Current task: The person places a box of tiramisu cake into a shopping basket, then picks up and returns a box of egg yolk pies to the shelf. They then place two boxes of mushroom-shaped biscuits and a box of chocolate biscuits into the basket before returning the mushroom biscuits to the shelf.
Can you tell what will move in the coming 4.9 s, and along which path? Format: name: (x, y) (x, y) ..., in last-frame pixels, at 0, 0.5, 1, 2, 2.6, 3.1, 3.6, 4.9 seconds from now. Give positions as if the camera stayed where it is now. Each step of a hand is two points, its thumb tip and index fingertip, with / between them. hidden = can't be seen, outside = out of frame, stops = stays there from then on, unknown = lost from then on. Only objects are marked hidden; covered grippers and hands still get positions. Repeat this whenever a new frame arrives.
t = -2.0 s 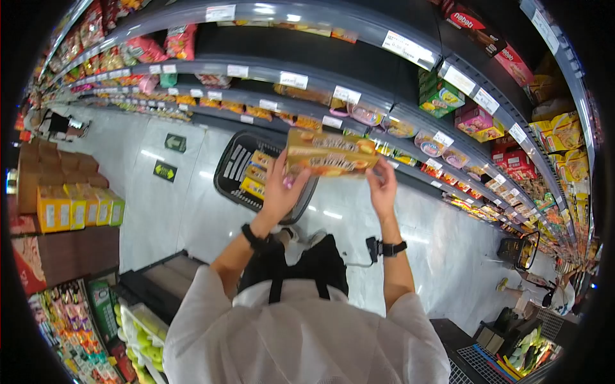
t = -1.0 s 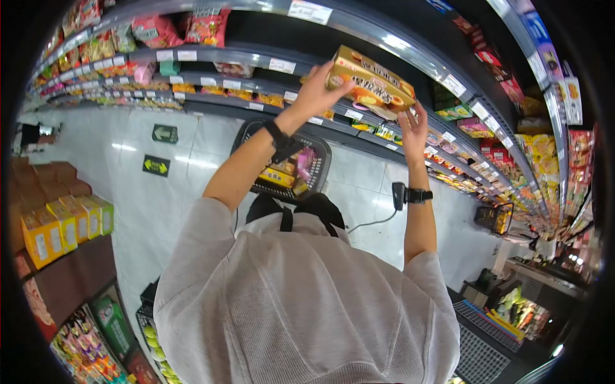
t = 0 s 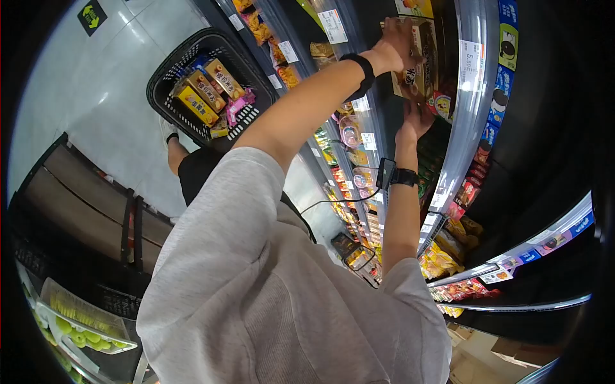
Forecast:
yellow egg yolk pie box: (196, 104) (196, 104) (196, 104) (196, 104) (200, 102) (197, 105) (220, 84) (352, 244)
left hand: (424, 63)/(411, 20) (424, 55)/(412, 16) (416, 51)/(413, 17) (238, 92)/(232, 89) (191, 99)/(184, 87) (196, 95)/(180, 87) (175, 66)/(175, 71) (336, 229)/(341, 166)
right hand: (414, 101)/(422, 100) (412, 100)/(427, 100) (412, 100)/(427, 99) (264, 99)/(270, 92) (208, 119)/(215, 114) (213, 110)/(213, 116) (260, 105)/(255, 108) (333, 244)/(352, 230)

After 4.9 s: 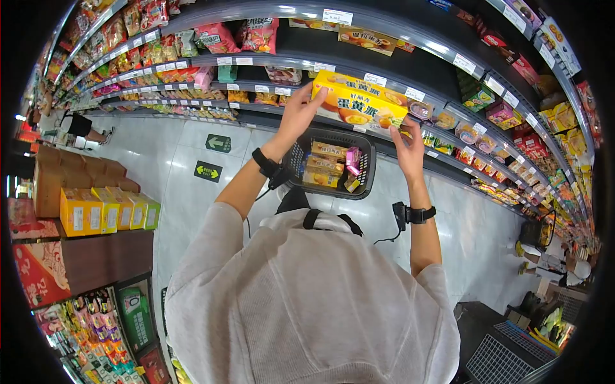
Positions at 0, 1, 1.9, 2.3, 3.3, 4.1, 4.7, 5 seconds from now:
yellow egg yolk pie box: (359, 100) (301, 36) hidden hidden hidden hidden hidden hidden
left hand: (324, 91)/(323, 84) (302, 36)/(282, 31) (303, 28)/(302, 29) (301, 29)/(299, 28) (321, 146)/(318, 149) (314, 164)/(308, 162) (315, 159)/(311, 161) (307, 155)/(303, 158)
right hand: (392, 129)/(402, 117) (316, 37)/(329, 36) (316, 29)/(322, 27) (321, 32)/(326, 29) (347, 155)/(347, 155) (334, 166)/(340, 163) (332, 169)/(343, 169) (334, 162)/(338, 165)

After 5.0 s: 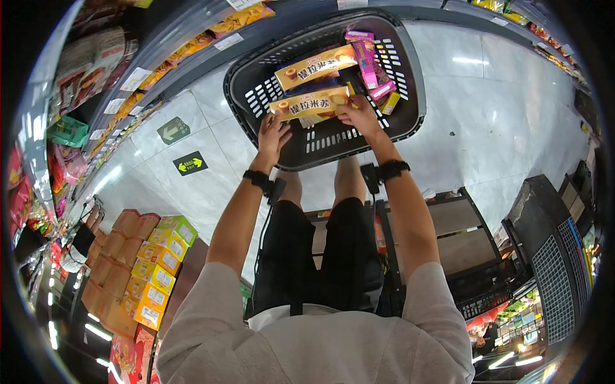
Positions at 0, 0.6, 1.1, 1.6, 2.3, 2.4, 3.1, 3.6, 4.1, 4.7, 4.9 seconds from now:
gold tiramisu cake box: (309, 104) (285, 214) outside outside hidden hidden hidden hidden hidden hidden hidden
left hand: (279, 114)/(277, 113) (212, 240)/(214, 204) (117, 370)/(138, 356) outside unknown
right hand: (337, 103)/(347, 95) (375, 272)/(407, 205) outside unknown

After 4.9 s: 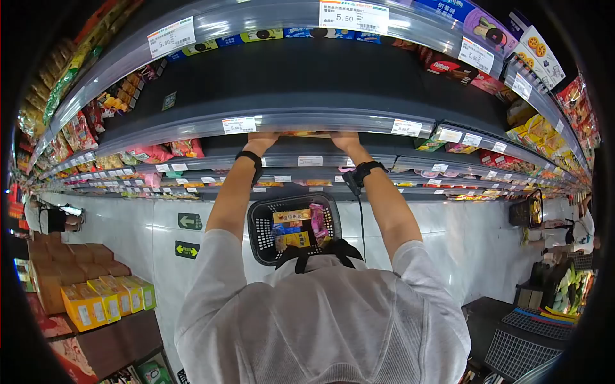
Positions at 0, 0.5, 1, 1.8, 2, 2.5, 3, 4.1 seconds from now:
gold tiramisu cake box: (292, 215) (292, 215) (292, 215) (292, 215) (292, 215) (292, 215) (289, 215) (280, 221)
left hand: (285, 128)/(274, 115) (290, 126)/(279, 113) (289, 125)/(279, 111) (289, 154)/(282, 143) (280, 203)/(276, 198) (282, 243)/(278, 244) (280, 221)/(271, 220) (259, 230)/(264, 235)
right hand: (324, 125)/(332, 117) (327, 124)/(330, 116) (327, 122)/(329, 116) (327, 161)/(334, 147) (320, 196)/(322, 186) (312, 221)/(314, 216) (303, 208)/(310, 209) (293, 209)/(299, 217)

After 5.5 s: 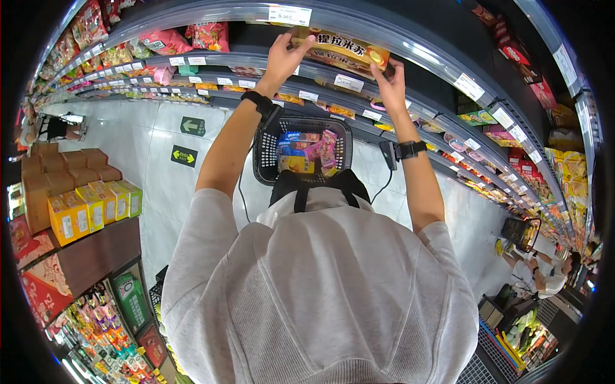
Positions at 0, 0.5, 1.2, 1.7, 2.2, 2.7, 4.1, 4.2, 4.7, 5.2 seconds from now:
yellow egg yolk pie box: (296, 164) (296, 164) (296, 164) (296, 164) (296, 164) (293, 162) (383, 182) (387, 184) (294, 92) (243, 33)
left hand: (313, 40)/(299, 32) (318, 43)/(309, 39) (310, 52)/(291, 37) (289, 148)/(286, 149) (286, 163)/(281, 165) (287, 162)/(283, 162) (346, 179)/(343, 162) (348, 183)/(347, 160) (245, 94)/(246, 74) (220, 48)/(214, 28)
right hand: (371, 65)/(385, 59) (371, 62)/(380, 57) (375, 65)/(391, 61) (328, 143)/(328, 141) (308, 165)/(314, 162) (303, 166)/(308, 167) (396, 208)/(418, 195) (401, 215)/(426, 201) (316, 126)/(345, 116) (250, 42)/(281, 36)

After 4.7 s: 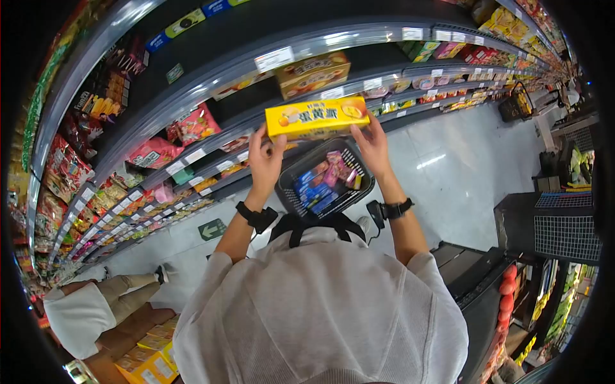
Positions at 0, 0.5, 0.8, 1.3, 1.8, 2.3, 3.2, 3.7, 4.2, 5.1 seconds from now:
yellow egg yolk pie box: (316, 116) (235, 100) (233, 100) (243, 95) (243, 91) (245, 87) (244, 91) (244, 91) (244, 91) hidden
left hand: (282, 139)/(269, 124) (223, 122)/(204, 110) (227, 128)/(209, 113) (236, 132)/(222, 114) (236, 114)/(215, 98) (232, 104)/(213, 95) (267, 111)/(245, 99) (317, 183)/(309, 171) (320, 182)/(316, 177) (335, 181)/(332, 174)
right hand: (351, 128)/(362, 109) (251, 100)/(272, 83) (243, 101)/(272, 83) (226, 119)/(247, 95) (236, 102)/(266, 90) (240, 101)/(262, 89) (372, 213)/(367, 214) (367, 209)/(365, 213) (347, 183)/(353, 183) (341, 181)/(345, 176)

